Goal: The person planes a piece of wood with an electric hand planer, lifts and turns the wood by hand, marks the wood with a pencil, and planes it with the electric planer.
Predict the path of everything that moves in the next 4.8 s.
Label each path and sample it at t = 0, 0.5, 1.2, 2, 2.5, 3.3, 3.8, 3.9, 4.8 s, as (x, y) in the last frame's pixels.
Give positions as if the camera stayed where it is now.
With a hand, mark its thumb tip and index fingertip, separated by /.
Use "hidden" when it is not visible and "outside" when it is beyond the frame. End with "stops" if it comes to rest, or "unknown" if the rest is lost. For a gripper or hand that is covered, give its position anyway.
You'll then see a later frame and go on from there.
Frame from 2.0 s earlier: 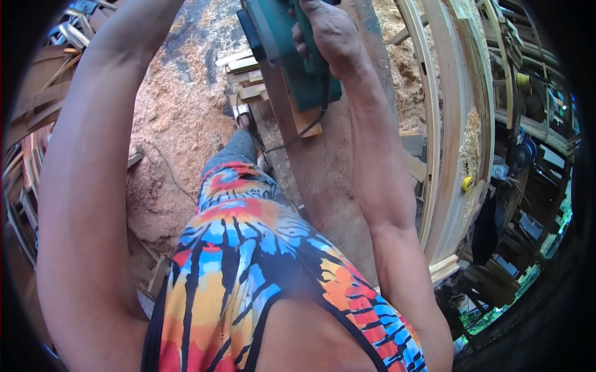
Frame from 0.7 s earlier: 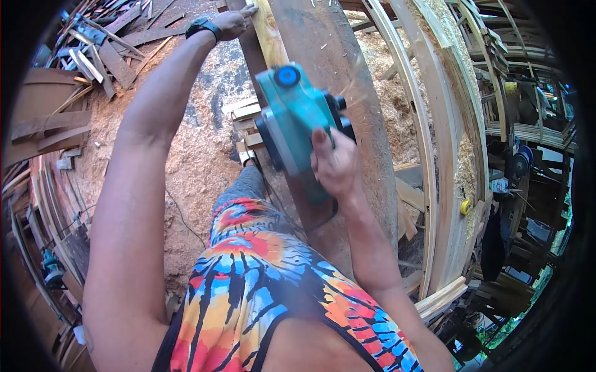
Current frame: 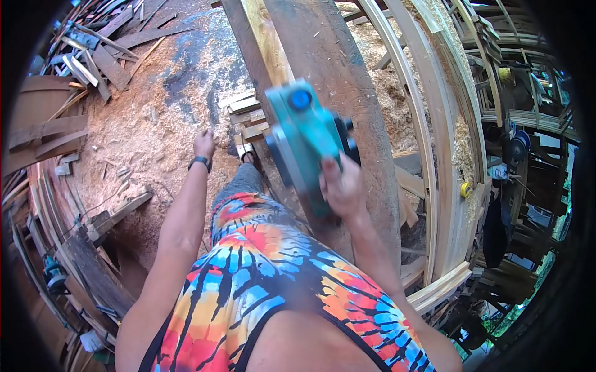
teal electric hand planer: (309, 144) (322, 186) (275, 58) (244, 4) outside outside outside stops
left hand: (210, 130)/(208, 129) (243, 161)/(243, 161) (286, 198)/(295, 190) (264, 113)/(262, 106) (246, 71)/(272, 45) (243, 64)/(273, 51) (241, 60)/(272, 48) (241, 60)/(272, 47) (244, 60)/(273, 51)
right hand: (325, 158)/(322, 167) (339, 217)/(333, 211) (273, 31)/(283, 61) outside outside outside outside outside outside

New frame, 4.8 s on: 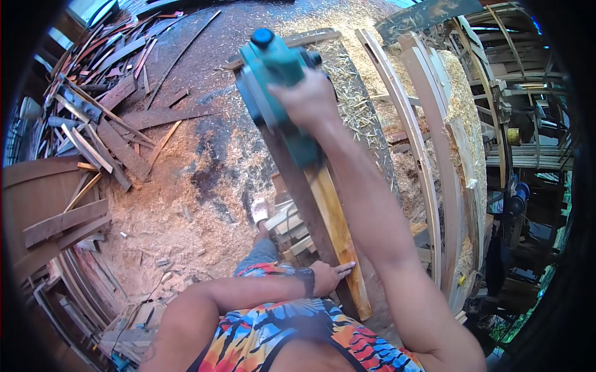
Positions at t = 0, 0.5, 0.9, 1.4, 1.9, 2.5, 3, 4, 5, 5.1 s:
teal electric hand planer: (279, 91) (309, 156) (381, 307) (398, 337) (397, 327) (394, 325) (391, 324) (392, 325) stops
long pale wooden board: (321, 186) (321, 186) (321, 186) (321, 186) (321, 186) (321, 186) (321, 186) (321, 186) (328, 251) (332, 257)
left hand: (331, 281)/(350, 266) (298, 252)/(296, 240) (309, 301)/(317, 292) (330, 322)/(336, 309) (309, 308)/(307, 303) (293, 302)/(290, 296) (299, 295)/(295, 291) (315, 306)/(311, 300) (353, 319)/(332, 309) (361, 333)/(348, 321)
right hand: (270, 87)/(283, 79) (305, 167)/(313, 147) (384, 320)/(391, 307) (401, 339)/(405, 332) (400, 329)/(403, 322) stops

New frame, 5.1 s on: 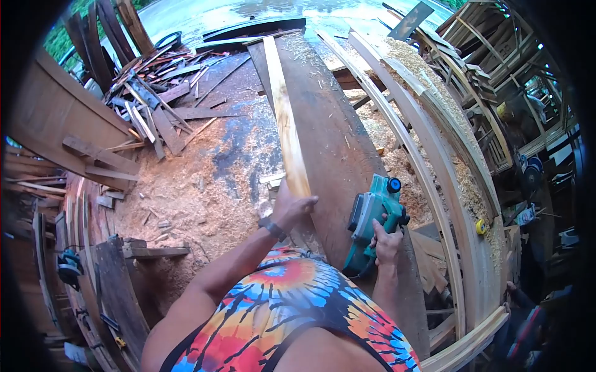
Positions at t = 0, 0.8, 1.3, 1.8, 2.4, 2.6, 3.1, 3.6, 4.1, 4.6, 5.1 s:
teal electric hand planer: (374, 219) (377, 221) (379, 223) (376, 222) (375, 223) (375, 223) (379, 222) (378, 221) (375, 218) (368, 216) (327, 219)
long pale wooden board: (284, 116) (291, 58) (292, 57) (299, 55) (305, 55) (305, 55) (288, 58) (295, 90) (292, 123) stops
left hand: (314, 198)/(296, 177) (307, 91)/(306, 77) (306, 85)/(307, 74) (325, 82)/(300, 54) (338, 79)/(306, 51) (336, 79)/(305, 51) (292, 87)/(289, 74) (305, 150)/(288, 104) (317, 218)/(299, 185) (314, 175)/(310, 155) (281, 124)/(270, 122)
right hand: (375, 221)/(382, 215) (375, 221)/(383, 216) (375, 222)/(382, 217) (375, 222)/(383, 216) (375, 222)/(382, 216) (375, 221)/(382, 215) (375, 222)/(383, 216) (375, 221)/(382, 216) (393, 220)/(383, 217) (387, 219)/(376, 219) (337, 241)/(332, 251)

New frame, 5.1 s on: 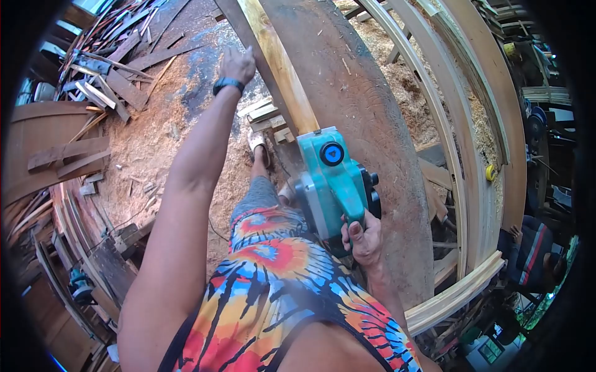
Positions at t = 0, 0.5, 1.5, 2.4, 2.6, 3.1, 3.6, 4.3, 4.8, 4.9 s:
teal electric hand planer: (335, 186) (320, 154) outside (316, 143) (332, 181) (323, 161) (294, 85) outside outside outside
left hand: (252, 52)/(237, 51) (311, 200)/(307, 198) (260, 133)/(257, 132) (268, 183)/(265, 182) (283, 204)/(278, 201) (274, 191)/(271, 189) (269, 162)/(269, 163) (248, 124)/(245, 125) (243, 88)/(244, 92) (241, 82)/(243, 86)
right hand: (355, 225)/(344, 221) (338, 195)/(332, 192) outside (337, 180)/(332, 183) (349, 227)/(343, 221) (339, 206)/(338, 203) (300, 109)/(313, 127) outside outside outside

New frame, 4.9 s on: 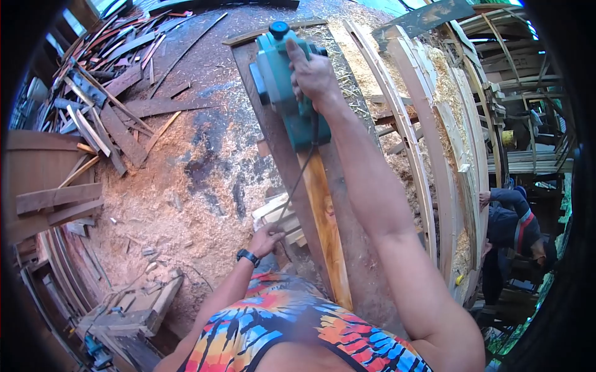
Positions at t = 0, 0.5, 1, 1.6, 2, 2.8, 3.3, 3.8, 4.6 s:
teal electric hand planer: (287, 82) (282, 64) (365, 298) (392, 326) stops
long pale wooden board: (314, 177) (314, 177) (314, 177) (324, 223) (348, 296) (383, 319) (395, 323) (400, 334) (417, 338)
left hand: (283, 234)/(280, 231) (287, 262)/(285, 259) (271, 283)/(271, 280) (353, 304)/(322, 288) outside/(368, 358) outside outside outside outside
right hand: (288, 44)/(294, 70) (269, 28)/(281, 44) (370, 314)/(370, 299) (402, 330)/(395, 320) stops

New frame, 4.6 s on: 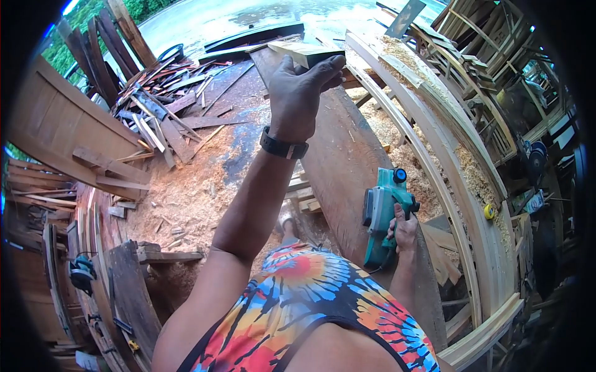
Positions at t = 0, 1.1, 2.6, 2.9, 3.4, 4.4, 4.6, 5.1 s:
teal electric hand planer: (387, 214) (390, 211) (351, 214) (338, 216) (335, 203) (312, 143) (305, 130) (297, 106)
long pale wooden board: (304, 53) (289, 55) (312, 149) (311, 140) stops
left hand: (333, 60)/(326, 53) (300, 69)/(258, 56) (312, 146)/(310, 130) (311, 117)/(304, 105) (312, 113)/(300, 96) (311, 215)/(320, 206) (324, 240)/(333, 236) (300, 221)/(305, 217)
right hand: (398, 204)/(394, 210) (398, 204)/(395, 212) (356, 230)/(359, 234) (336, 237)/(343, 237) (334, 226)/(343, 224) (310, 151)/(316, 151) (304, 135)/(310, 135) (294, 105)/(297, 106)

